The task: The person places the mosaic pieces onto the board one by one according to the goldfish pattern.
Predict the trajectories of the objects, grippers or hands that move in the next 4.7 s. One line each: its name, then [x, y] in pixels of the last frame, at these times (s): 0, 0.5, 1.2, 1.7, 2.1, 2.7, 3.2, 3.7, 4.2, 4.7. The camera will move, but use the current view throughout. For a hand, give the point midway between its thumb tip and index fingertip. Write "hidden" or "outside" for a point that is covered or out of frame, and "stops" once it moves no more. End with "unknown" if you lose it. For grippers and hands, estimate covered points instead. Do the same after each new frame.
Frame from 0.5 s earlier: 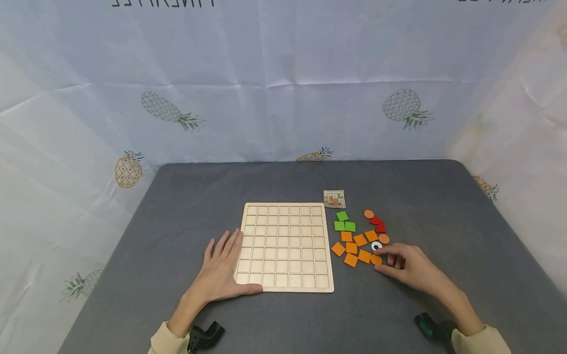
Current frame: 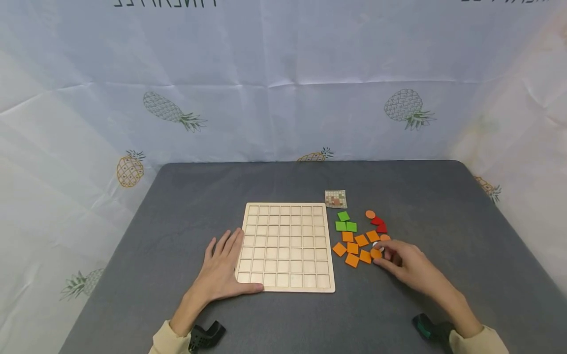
orange round tile: [376, 254] [356, 247] [328, 245] [295, 230] [261, 234] [252, 241] stops
left hand: [251, 259] [253, 260] [256, 256] [257, 250] [257, 247] unknown
right hand: [375, 260] [356, 254] [327, 252] [292, 235] [258, 240] [248, 245] stops

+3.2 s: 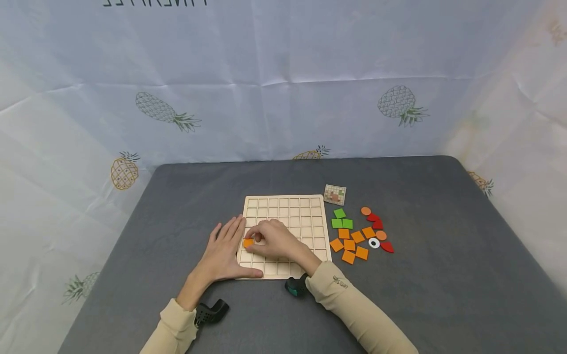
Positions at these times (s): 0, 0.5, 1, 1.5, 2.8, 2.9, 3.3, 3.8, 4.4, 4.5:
right hand: [244, 247] [243, 246] [242, 247] [242, 245] [266, 227] [277, 222] [316, 208] [357, 205] [372, 209] [374, 209]

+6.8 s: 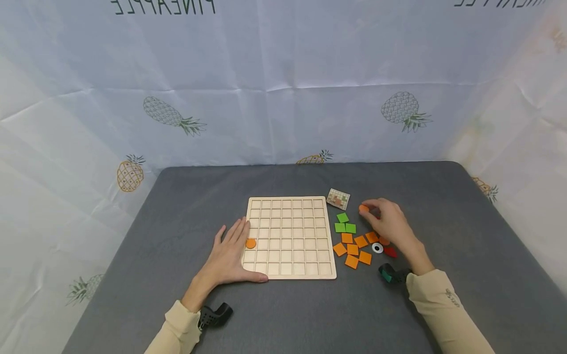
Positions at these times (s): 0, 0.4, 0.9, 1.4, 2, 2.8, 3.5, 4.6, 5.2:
salmon-orange round tile: [363, 208] [348, 205] [321, 206] [287, 211] [261, 220] [254, 222] stops
right hand: [363, 211] [347, 208] [317, 208] [283, 213] [255, 220] [249, 224] [249, 223] [272, 226] [314, 230]

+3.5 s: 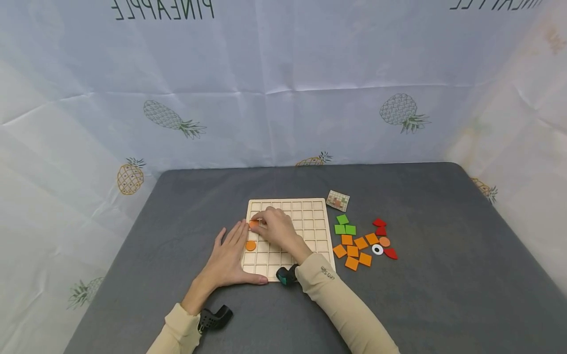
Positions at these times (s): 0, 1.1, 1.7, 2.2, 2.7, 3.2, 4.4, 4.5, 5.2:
right hand: [249, 225] [272, 228] [314, 231] [346, 239] [367, 241] [380, 244] [386, 246] stops

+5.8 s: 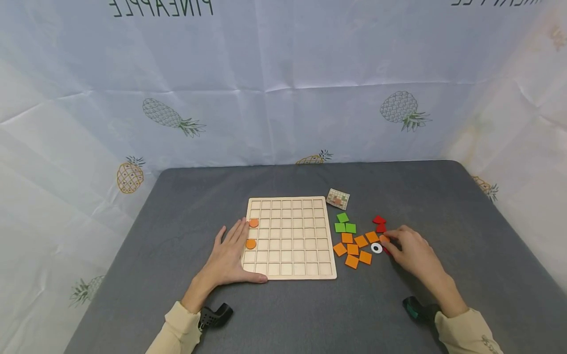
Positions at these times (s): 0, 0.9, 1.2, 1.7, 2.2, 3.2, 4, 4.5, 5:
salmon-orange round tile: [384, 239] [380, 235] [375, 233] [356, 232] [331, 230] [288, 243] [262, 255] stops
right hand: [385, 243] [381, 239] [375, 238] [355, 236] [329, 237] [285, 248] [258, 259] stops

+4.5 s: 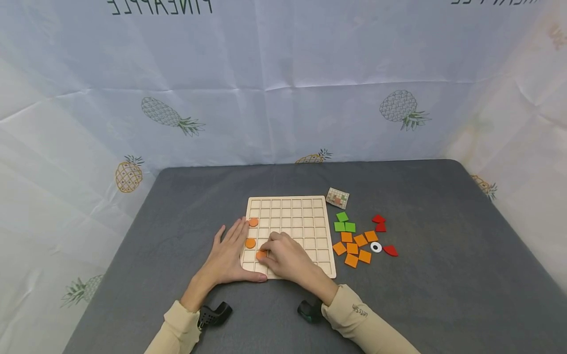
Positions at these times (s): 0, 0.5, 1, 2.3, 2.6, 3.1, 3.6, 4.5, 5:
right hand: [258, 259] [259, 259] [258, 258] [341, 243] [363, 242] [380, 246] [386, 253] [387, 257] [386, 258]

